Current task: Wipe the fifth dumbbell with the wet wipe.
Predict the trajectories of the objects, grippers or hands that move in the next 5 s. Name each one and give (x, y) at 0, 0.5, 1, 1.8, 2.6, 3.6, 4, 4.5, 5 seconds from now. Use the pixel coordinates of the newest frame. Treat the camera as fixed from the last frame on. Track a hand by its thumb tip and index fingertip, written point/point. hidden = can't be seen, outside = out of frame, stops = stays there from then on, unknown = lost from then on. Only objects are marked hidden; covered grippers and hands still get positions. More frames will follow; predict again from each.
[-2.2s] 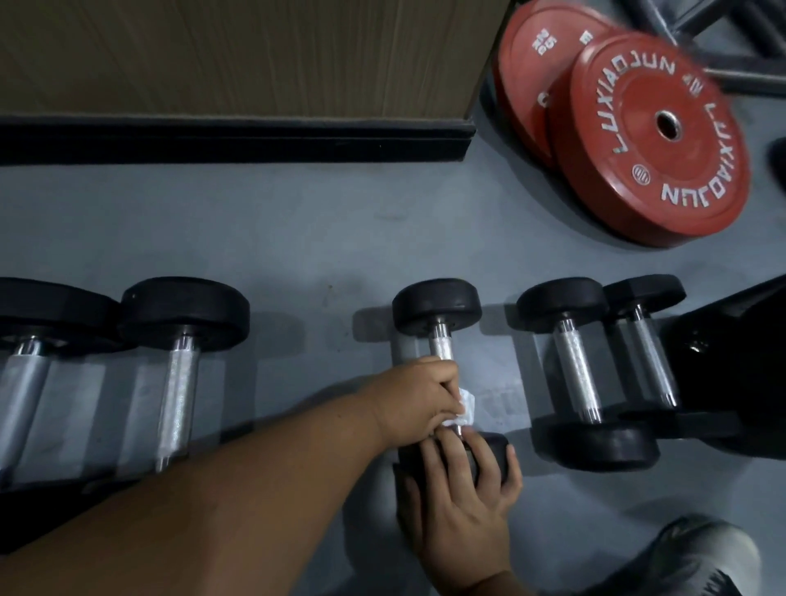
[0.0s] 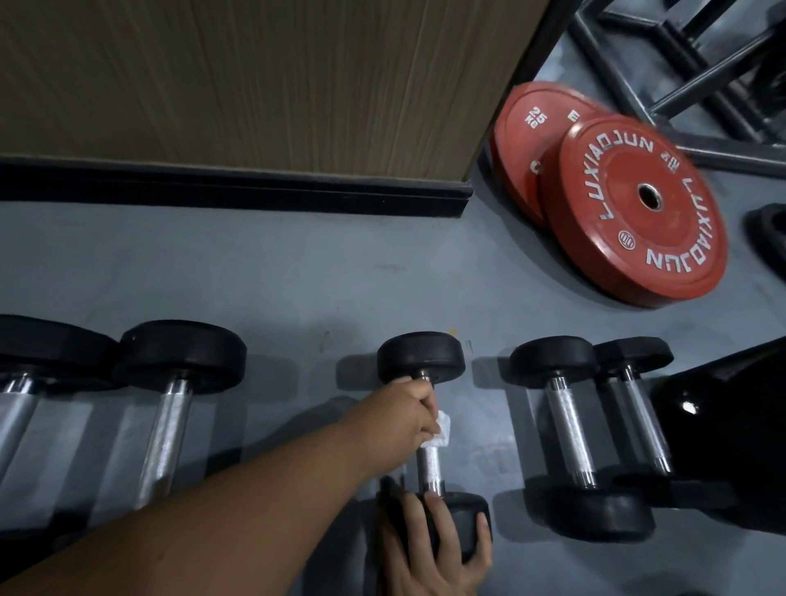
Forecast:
white wet wipe: (440, 429) (440, 436) (439, 461) (440, 460) (435, 470) (427, 466) (425, 418) (423, 464) (426, 466)
small round black dumbbell: hidden (430, 445) (427, 437) (430, 441) (425, 437) (411, 435) stops
left hand: (435, 433)/(436, 433) (431, 430)/(433, 427) (432, 465)/(435, 460) (436, 468)/(438, 463) (427, 482)/(426, 479) (423, 476)/(424, 471) (424, 418)/(423, 419) (414, 456)/(413, 459) (419, 459)/(419, 463)

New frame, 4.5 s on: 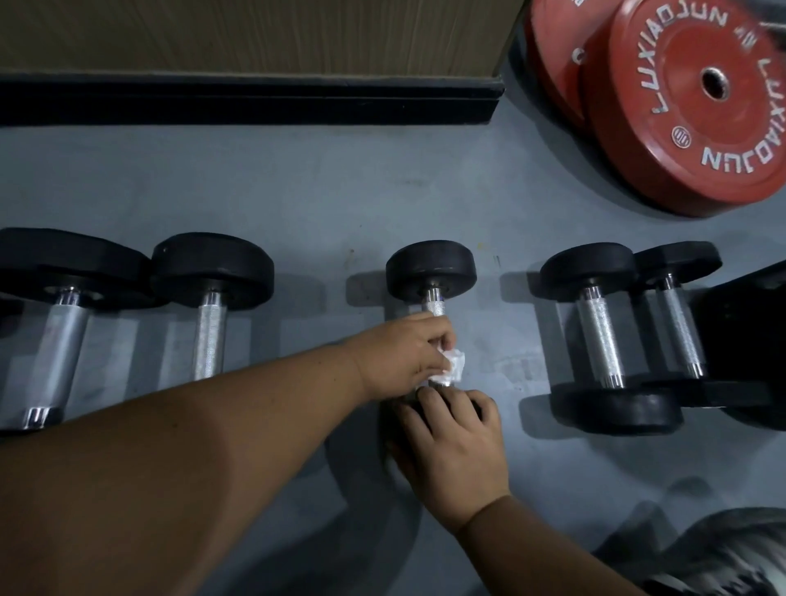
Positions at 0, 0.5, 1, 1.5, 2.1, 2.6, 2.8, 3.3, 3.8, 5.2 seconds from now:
white wet wipe: (452, 366) (455, 368) (447, 325) (450, 365) (448, 378) (435, 342) (431, 322) (432, 377) (424, 315) (413, 334)
small round black dumbbell: (437, 340) (435, 342) (427, 342) (428, 343) (423, 344) (414, 349) (411, 349) (408, 346) (404, 349) (397, 351)
left hand: (443, 359)/(441, 363) (448, 362)/(447, 366) (443, 323)/(442, 325) (446, 365)/(442, 363) (436, 386)/(443, 384) (429, 342)/(432, 339) (425, 324)/(431, 322) (424, 388)/(431, 382) (414, 319)/(420, 314) (400, 341)/(409, 333)
right hand: (404, 427)/(407, 407) (401, 424)/(405, 412) (397, 432)/(394, 424) (396, 442)/(391, 423) (399, 452)/(434, 401) (383, 451)/(422, 402) (378, 452)/(415, 403) (377, 443)/(417, 399) (370, 448)/(409, 405) (357, 441)/(388, 410)

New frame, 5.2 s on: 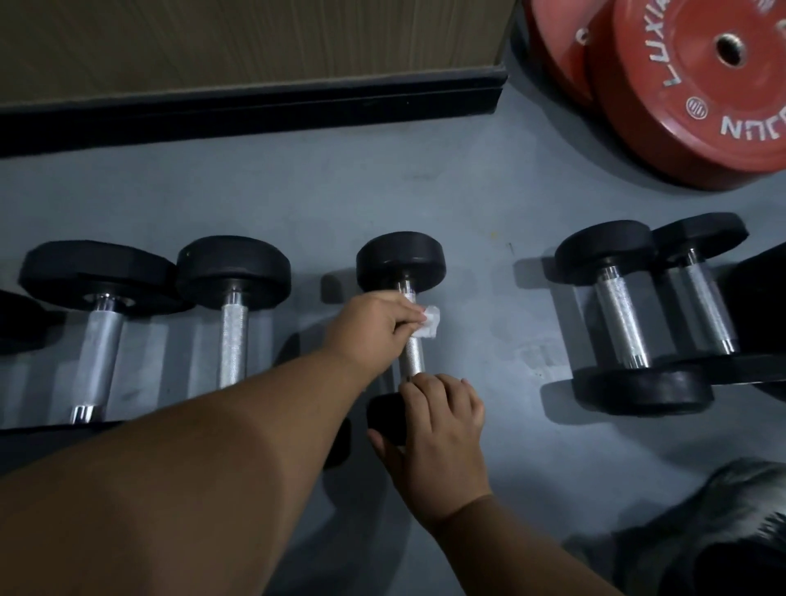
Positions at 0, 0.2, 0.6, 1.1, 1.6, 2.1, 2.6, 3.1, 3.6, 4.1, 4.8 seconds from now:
white wet wipe: (427, 322) (432, 357) (422, 308) (426, 356) (424, 328) (420, 360) (403, 316) (406, 364) (387, 314) (395, 367) (377, 337)
small round black dumbbell: (411, 338) (408, 335) (404, 338) (402, 337) (400, 337) (391, 337) (382, 339) (375, 339) (367, 339) (364, 339) (361, 340)
left hand: (415, 329)/(423, 320) (418, 358)/(429, 351) (410, 307)/(420, 301) (418, 355)/(424, 353) (420, 317)/(427, 313) (415, 357)/(417, 354) (396, 311)/(403, 306) (390, 373)/(401, 363) (380, 310)/(388, 302) (381, 370)/(390, 367) (366, 338)/(378, 332)
right hand: (376, 427)/(406, 397) (376, 425)/(403, 391) (367, 427)/(398, 399) (362, 428)/(388, 395) (367, 428)/(387, 398) (360, 430)/(372, 399) (352, 439)/(379, 382) (340, 441)/(377, 385) (325, 444)/(363, 392) (325, 448)/(360, 393) (319, 449)/(355, 399)

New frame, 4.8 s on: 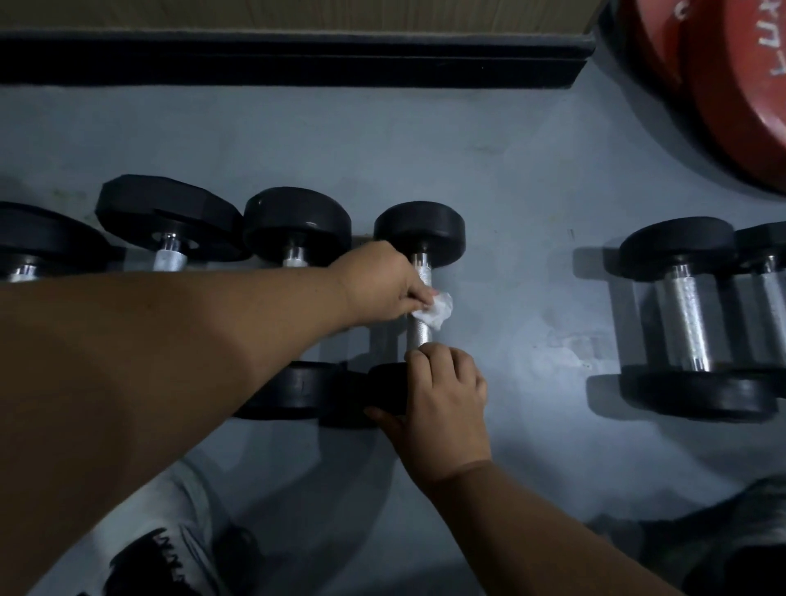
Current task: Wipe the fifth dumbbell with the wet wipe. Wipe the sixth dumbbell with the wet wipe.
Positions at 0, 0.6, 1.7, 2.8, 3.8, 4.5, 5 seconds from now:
white wet wipe: (435, 310) (433, 307) (427, 310) (419, 284) (425, 294) (514, 367) outside
small round black dumbbell: (420, 311) (418, 312) (402, 312) (400, 311) (394, 311) (394, 293) (394, 293)
left hand: (425, 309)/(435, 305) (424, 292)/(435, 288) (419, 298)/(429, 294) (407, 272)/(419, 268) (417, 289)/(423, 285) (496, 355)/(505, 348) (783, 463)/outside
right hand: (371, 412)/(410, 367) (382, 394)/(403, 361) (362, 397)/(376, 376) (379, 408)/(389, 349) (388, 444)/(377, 350) (536, 475)/(525, 373) outside

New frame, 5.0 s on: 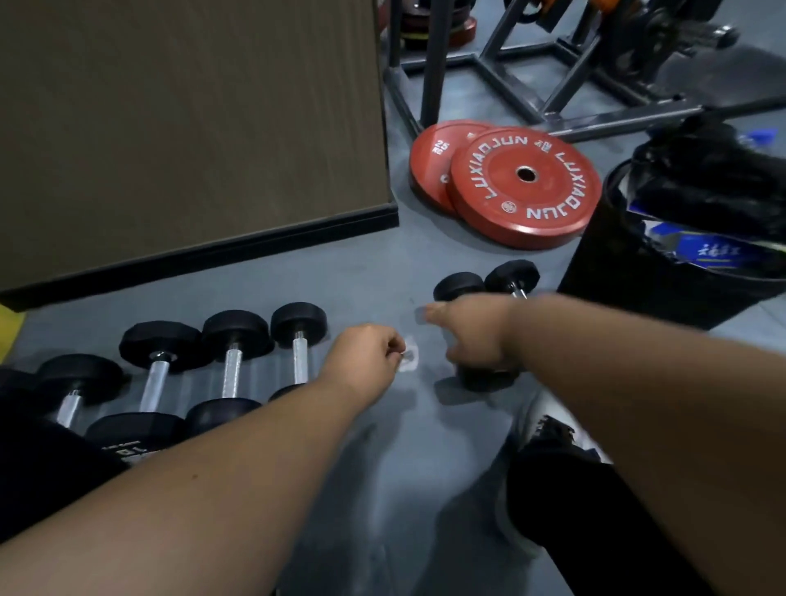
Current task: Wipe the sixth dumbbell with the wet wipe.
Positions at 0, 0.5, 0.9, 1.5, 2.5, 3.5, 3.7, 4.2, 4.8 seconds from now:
white wet wipe: (408, 356) (464, 333) (480, 334) (491, 337) (487, 324) (482, 314) (488, 325) (490, 331) (494, 338)
left hand: (396, 350)/(405, 349) (458, 328)/(460, 328) (473, 337)/(478, 333) (488, 343)/(486, 342) (485, 327)/(485, 326) (480, 316)/(481, 315) (486, 329)/(487, 328) (485, 334)/(488, 331) (485, 344)/(489, 345)
right hand: (449, 342)/(421, 303) (504, 356)/(480, 324) (498, 373)/(487, 351) (498, 388)/(485, 352) (500, 382)/(484, 346) stops

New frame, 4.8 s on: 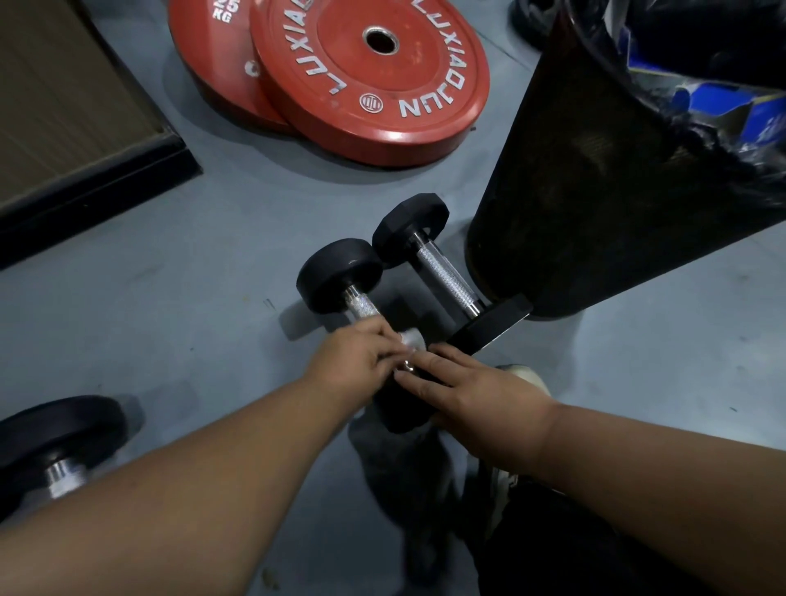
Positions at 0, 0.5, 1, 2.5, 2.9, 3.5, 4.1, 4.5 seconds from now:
white wet wipe: (413, 340) (389, 307) (416, 342) (402, 341) (378, 310) (398, 338) (388, 335) (400, 350)
small round black dumbbell: (377, 328) (378, 329) (377, 329) (363, 332) (366, 335) (363, 333) (361, 338) (357, 337)
left hand: (403, 358)/(409, 352) (384, 315)/(385, 309) (406, 362)/(412, 352) (398, 353)/(401, 348) (370, 319)/(370, 312) (388, 349)/(393, 340) (381, 346)/(383, 337) (392, 362)/(396, 355)
right hand: (440, 406)/(406, 366) (442, 412)/(409, 370) (441, 406)/(407, 367) (418, 420)/(386, 385) (421, 423)/(388, 386) (413, 422)/(384, 387) (417, 422)/(371, 398) (416, 419)/(373, 399)

